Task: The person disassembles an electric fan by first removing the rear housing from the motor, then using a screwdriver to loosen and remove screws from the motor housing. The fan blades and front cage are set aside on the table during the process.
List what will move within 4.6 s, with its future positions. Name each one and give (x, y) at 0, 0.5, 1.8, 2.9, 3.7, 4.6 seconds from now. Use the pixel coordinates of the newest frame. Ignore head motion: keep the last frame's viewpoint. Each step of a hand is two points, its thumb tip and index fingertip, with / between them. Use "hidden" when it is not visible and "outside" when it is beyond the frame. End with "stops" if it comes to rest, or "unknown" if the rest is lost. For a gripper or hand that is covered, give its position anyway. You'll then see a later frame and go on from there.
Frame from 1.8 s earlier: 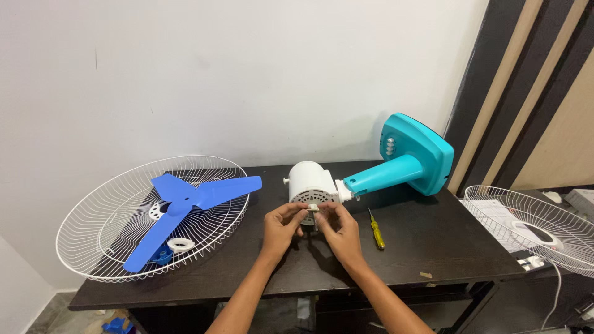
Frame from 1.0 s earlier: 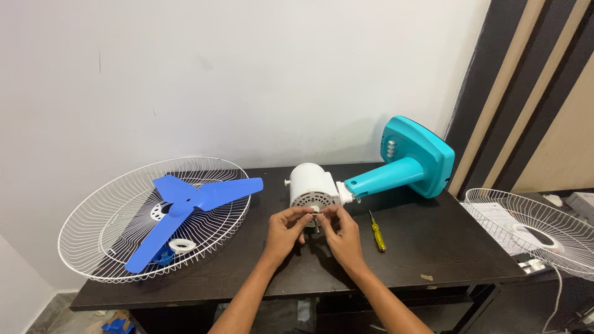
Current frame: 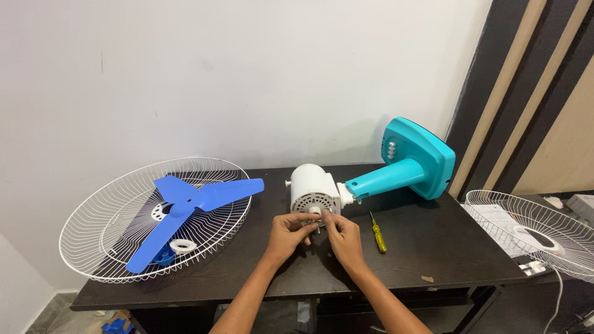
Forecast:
white fan motor housing: (314, 189) (314, 189) (314, 189) (317, 173) (306, 176) (297, 177)
teal fan stand: (410, 165) (410, 165) (410, 165) (406, 157) (417, 144) (413, 169)
white plastic neck joint: (345, 194) (345, 194) (345, 194) (343, 184) (338, 180) (331, 186)
small white wing knob: (359, 201) (359, 201) (359, 201) hidden (349, 166) (347, 174)
small metal pin: hidden (317, 215) (276, 193) (222, 214) stops
left hand: (317, 225)/(319, 217) (314, 220)/(316, 213) (275, 204)/(271, 198) (335, 195)/(319, 176) (326, 197)/(324, 177) (320, 192)/(317, 177)
right hand: (326, 215)/(321, 228) (321, 216)/(321, 220) (337, 209)/(335, 239) (386, 165)/(390, 173) (396, 174)/(388, 160) (394, 177)/(393, 172)

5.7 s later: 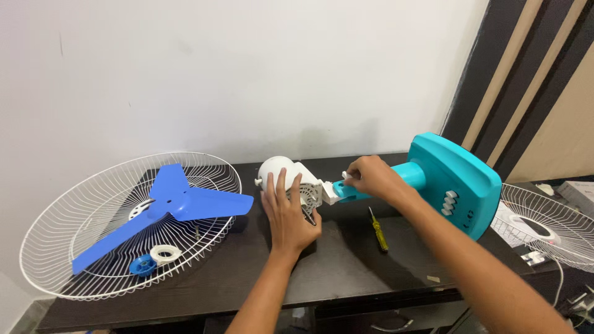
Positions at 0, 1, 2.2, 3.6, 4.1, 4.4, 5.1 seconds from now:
small white wing knob: (347, 175) (353, 195) (353, 192) stops
right hand: (347, 183)/(350, 174) (360, 194)/(349, 193) (364, 194)/(346, 198) (361, 198)/(341, 192) (344, 199)/(367, 192) (344, 194)/(353, 188) (359, 195)/(346, 180)

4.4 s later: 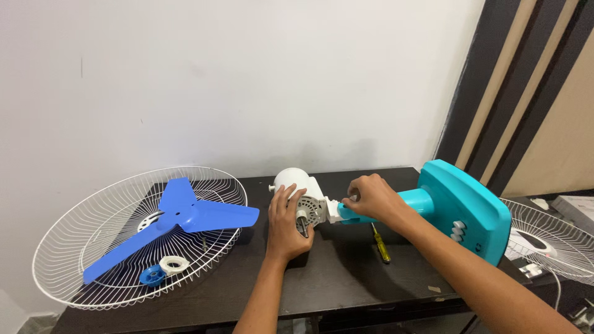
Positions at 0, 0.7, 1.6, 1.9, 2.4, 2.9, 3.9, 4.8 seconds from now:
left hand: (309, 228)/(304, 191) (310, 228)/(305, 191) (309, 228)/(304, 191) (310, 228)/(305, 192) (309, 229)/(304, 192) (309, 229)/(303, 192) (307, 229)/(302, 192) (347, 229)/(333, 221)
right hand: (345, 203)/(353, 197) (359, 204)/(347, 189) (360, 203)/(345, 190) (342, 205)/(353, 191) (350, 204)/(340, 187) (341, 208)/(355, 200) (343, 209)/(346, 195) (347, 205)/(349, 200)

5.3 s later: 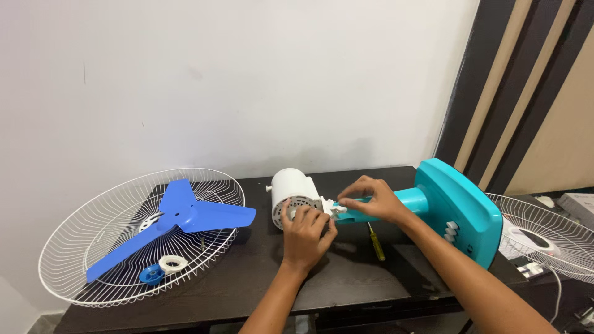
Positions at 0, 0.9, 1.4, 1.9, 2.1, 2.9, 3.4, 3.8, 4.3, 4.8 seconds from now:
teal fan stand: (441, 204) (437, 208) (443, 213) (453, 211) (450, 212) (435, 210) (439, 205) stops
white plastic neck joint: (328, 206) (328, 206) (328, 206) (339, 214) (335, 204) (335, 218) (336, 210) (358, 190) (343, 176) (339, 177)
small white wing knob: (338, 209) (250, 241) (196, 260) stops
left hand: (333, 221)/(328, 219) (217, 234)/(206, 242) (314, 228)/(309, 214) (312, 227)/(308, 218) (313, 229)/(308, 220) (311, 229)/(307, 224) (301, 228)/(302, 224) stops
right hand: (341, 206)/(342, 199) (339, 197)/(336, 201) (353, 235)/(358, 199) (382, 216)/(386, 192) (381, 215)/(384, 191) (368, 223)/(369, 196) (344, 217)/(342, 202) (369, 195)/(367, 187) (353, 180)/(356, 176) (349, 173)/(351, 167)

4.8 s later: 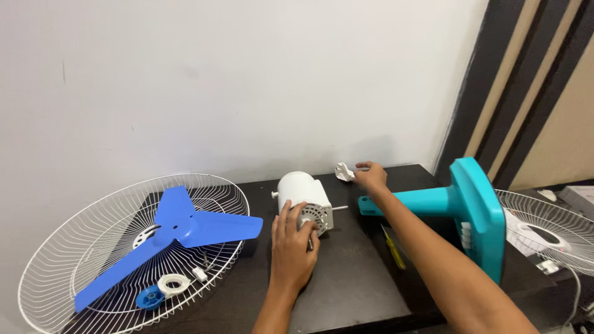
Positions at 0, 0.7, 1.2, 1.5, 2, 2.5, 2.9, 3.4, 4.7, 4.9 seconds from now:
white fan motor housing: (304, 200) (303, 203) (303, 204) (303, 204) (303, 205) (304, 207) (297, 209) (317, 213) (315, 211) (324, 212)
teal fan stand: (459, 206) (455, 209) (447, 199) (453, 200) (433, 191) (439, 190) stops
yellow screwdriver: (394, 251) (394, 251) (394, 251) (394, 251) (394, 251) (394, 251) (362, 231) (355, 225) (363, 245) (364, 244)
left hand: (314, 234)/(314, 231) (313, 237)/(314, 234) (314, 234)/(312, 223) (313, 235)/(312, 223) (320, 236)/(301, 210) (322, 241)/(302, 210) (310, 244)/(295, 204) (332, 244)/(297, 224) (333, 243)/(292, 223) (336, 246)/(300, 207)
right hand: (356, 172)/(357, 165) (446, 219)/(453, 175) (457, 208)/(457, 174) (451, 190)/(462, 184) (408, 181)/(424, 157) (376, 256)/(393, 241) (363, 238)/(365, 224) (352, 233)/(355, 218) (357, 244)/(357, 233) (357, 241)/(358, 229)

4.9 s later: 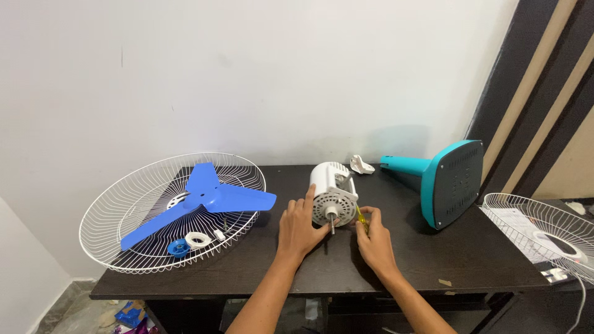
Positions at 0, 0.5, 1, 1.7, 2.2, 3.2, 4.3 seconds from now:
white fan motor housing: (333, 194) (344, 194) (342, 195) (319, 192) (310, 189) (323, 190) (318, 192)
yellow screwdriver: (362, 220) (372, 220) (373, 215) (359, 215) (349, 219) (357, 218) (355, 218)
left hand: (339, 223)/(311, 186) (325, 219)/(323, 194) (337, 230)/(323, 193) (319, 224)/(313, 192) (326, 211)/(290, 198) (323, 207)/(312, 206) (327, 211)/(306, 205)
right hand: (360, 222)/(362, 212) (368, 221)/(375, 208) (368, 221)/(373, 202) (355, 223)/(355, 207) (349, 227)/(350, 216) (357, 223)/(354, 216) (353, 221)/(350, 210)

